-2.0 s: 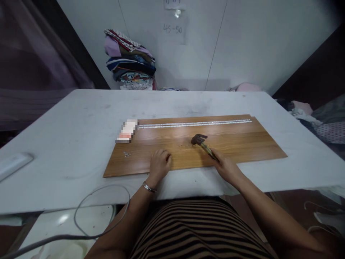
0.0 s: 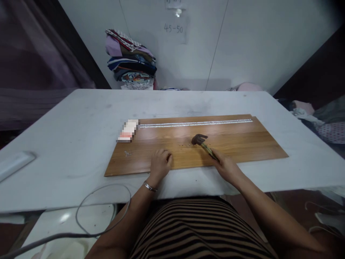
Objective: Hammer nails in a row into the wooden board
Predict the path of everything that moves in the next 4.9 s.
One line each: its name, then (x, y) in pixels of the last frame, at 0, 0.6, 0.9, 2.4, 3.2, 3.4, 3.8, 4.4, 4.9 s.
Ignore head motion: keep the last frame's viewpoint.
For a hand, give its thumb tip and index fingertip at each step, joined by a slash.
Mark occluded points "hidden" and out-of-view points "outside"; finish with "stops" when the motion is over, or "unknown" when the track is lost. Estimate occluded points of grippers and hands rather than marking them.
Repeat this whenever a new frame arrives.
left hand: (170, 156)/(172, 157) (170, 156)/(171, 157) (170, 156)/(172, 156) (170, 156)/(171, 157) (130, 156)/(132, 156) (118, 157)/(121, 157) (129, 158)/(132, 158) (130, 157)/(130, 159) (127, 159)/(127, 161)
right hand: (213, 159)/(206, 151) (213, 159)/(207, 150) (213, 159)/(207, 151) (213, 159)/(207, 150) (215, 160)/(212, 152) (215, 160)/(212, 152) (216, 160)/(213, 153) (216, 160)/(214, 151) (215, 159)/(210, 149)

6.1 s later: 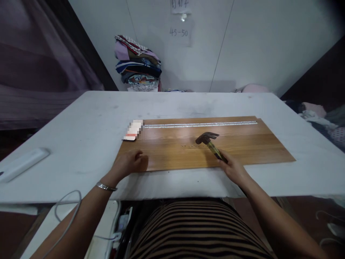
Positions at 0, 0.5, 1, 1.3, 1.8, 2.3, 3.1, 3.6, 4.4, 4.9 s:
claw hammer with yellow-black handle: (212, 147) (216, 147) (219, 147) (218, 147) (217, 146) (217, 146) (216, 147) (214, 147) stops
small metal nail: hidden (190, 145) (196, 143) (198, 143) stops
left hand: (143, 157)/(142, 156) (188, 146)/(189, 147) (195, 145)/(197, 145) (196, 145)/(198, 146) (197, 145)/(200, 146) stops
right hand: (218, 160)/(214, 150) (221, 160)/(218, 150) (224, 161)/(221, 151) (224, 160)/(220, 150) (223, 160)/(219, 150) (223, 160)/(219, 150) (222, 162)/(218, 152) stops

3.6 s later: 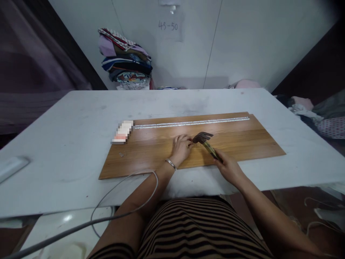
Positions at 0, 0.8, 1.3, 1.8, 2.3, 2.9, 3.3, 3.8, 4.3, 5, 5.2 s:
left hand: (192, 145)/(194, 146) (193, 145)/(194, 146) (192, 145)/(194, 146) (193, 145)/(194, 146) (193, 145)/(194, 146) (193, 145)/(194, 147) (193, 145)/(194, 147) (193, 145)/(194, 146) (193, 146)/(194, 146) (163, 148)/(164, 148) (157, 154)/(158, 154)

